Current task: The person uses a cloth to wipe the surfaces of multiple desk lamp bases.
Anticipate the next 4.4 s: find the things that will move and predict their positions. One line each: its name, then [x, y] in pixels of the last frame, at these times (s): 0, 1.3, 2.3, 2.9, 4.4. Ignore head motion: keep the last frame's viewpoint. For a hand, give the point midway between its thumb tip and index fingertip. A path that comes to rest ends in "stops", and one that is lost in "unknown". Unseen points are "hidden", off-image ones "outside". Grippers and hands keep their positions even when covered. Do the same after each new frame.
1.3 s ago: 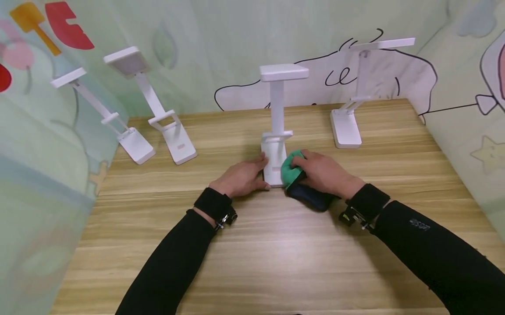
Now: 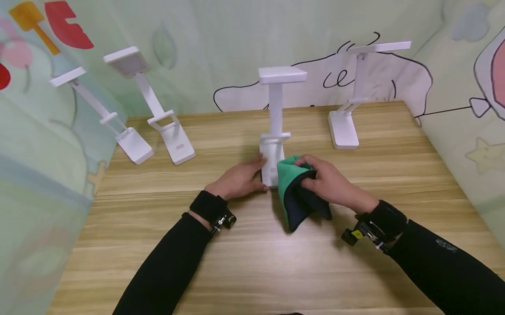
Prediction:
green and black cloth: [298, 191] [253, 161] [258, 162] [264, 157] [265, 167]
left hand: [272, 170] [255, 161] [257, 168] [263, 164] [270, 176]
right hand: [302, 175] [292, 175] [285, 174] stops

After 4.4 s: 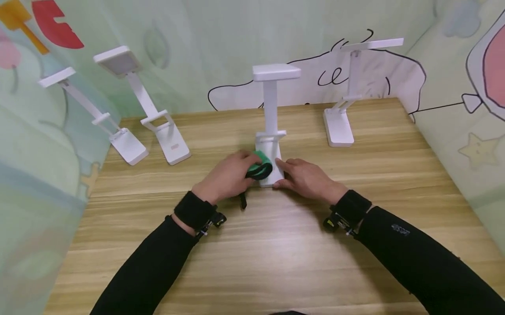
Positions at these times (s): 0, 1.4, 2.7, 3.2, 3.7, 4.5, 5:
green and black cloth: [260, 166] [259, 163] [266, 158] [267, 154] [244, 171] [252, 189] [251, 189]
white folding desk lamp: [271, 126] [272, 126] [271, 126] [272, 126] [271, 126] [275, 123] [283, 114]
left hand: [265, 175] [261, 157] [264, 158] [266, 158] [244, 174] [252, 190] [252, 188]
right hand: [281, 172] [281, 172] [281, 176] [281, 172] [281, 174] [284, 172] [290, 164]

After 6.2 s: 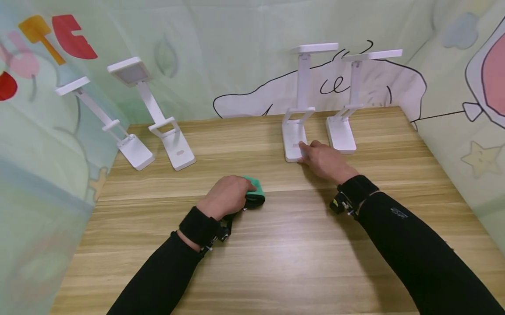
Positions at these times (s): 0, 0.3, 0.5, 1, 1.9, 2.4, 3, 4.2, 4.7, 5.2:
green and black cloth: [254, 193] [254, 193] [252, 190] [260, 175] [279, 180] [292, 179] [296, 169] stops
white folding desk lamp: [156, 114] [156, 114] [156, 114] [156, 114] [156, 114] [156, 114] [156, 113] [163, 118] [178, 124] [198, 132]
left hand: [255, 192] [255, 191] [254, 185] [263, 155] [279, 164] [252, 161] [198, 152] [203, 157] [214, 165] [230, 174]
right hand: [304, 152] [305, 151] [307, 151] [294, 148] [280, 171] [295, 168] [308, 171] stops

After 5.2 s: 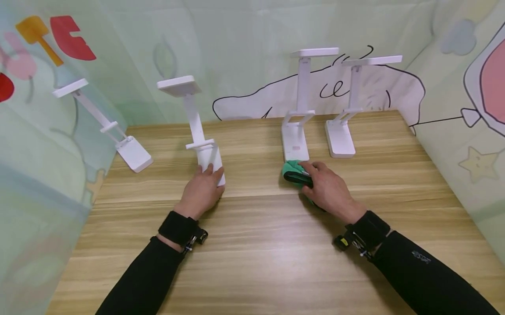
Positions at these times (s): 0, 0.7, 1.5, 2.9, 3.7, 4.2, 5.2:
green and black cloth: [295, 173] [295, 173] [300, 178] [272, 186] [285, 189] [279, 189] [286, 193]
white folding desk lamp: [198, 135] [236, 149] [266, 162] [276, 165] stops
left hand: [229, 177] [253, 195] [275, 209] [269, 186] unknown
right hand: [307, 175] [307, 176] [313, 180] [284, 190] [294, 189] [290, 190] [296, 195]

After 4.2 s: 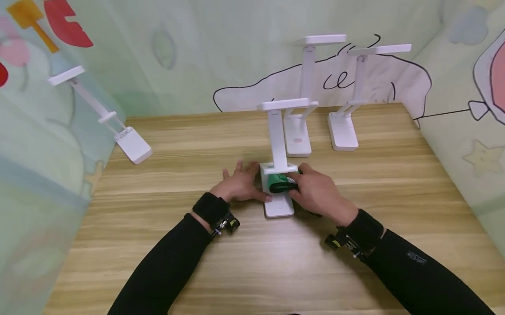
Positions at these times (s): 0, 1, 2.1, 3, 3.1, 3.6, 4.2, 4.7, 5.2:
green and black cloth: [281, 183] [288, 187] [292, 190] [283, 198] [283, 200] [276, 191] [267, 182] [280, 181] [294, 202]
right hand: [292, 184] [298, 189] [305, 197] [291, 199] [291, 198] [284, 194] [274, 188] [289, 181] [302, 203]

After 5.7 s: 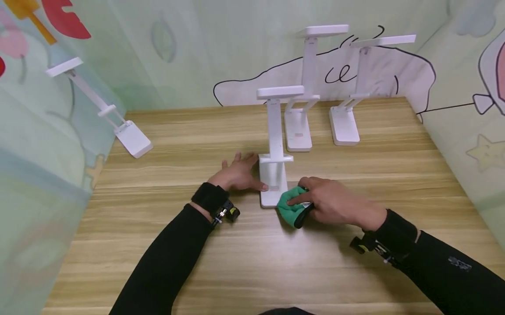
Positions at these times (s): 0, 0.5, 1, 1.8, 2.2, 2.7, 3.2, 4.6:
green and black cloth: [294, 207] [275, 212] [278, 205] [300, 179] [286, 166] [283, 205] [272, 166] [282, 194]
white folding desk lamp: [276, 148] hidden hidden hidden hidden [270, 139] stops
right hand: [302, 206] [285, 210] [288, 204] [307, 181] [292, 168] [294, 206] [282, 170] [290, 195]

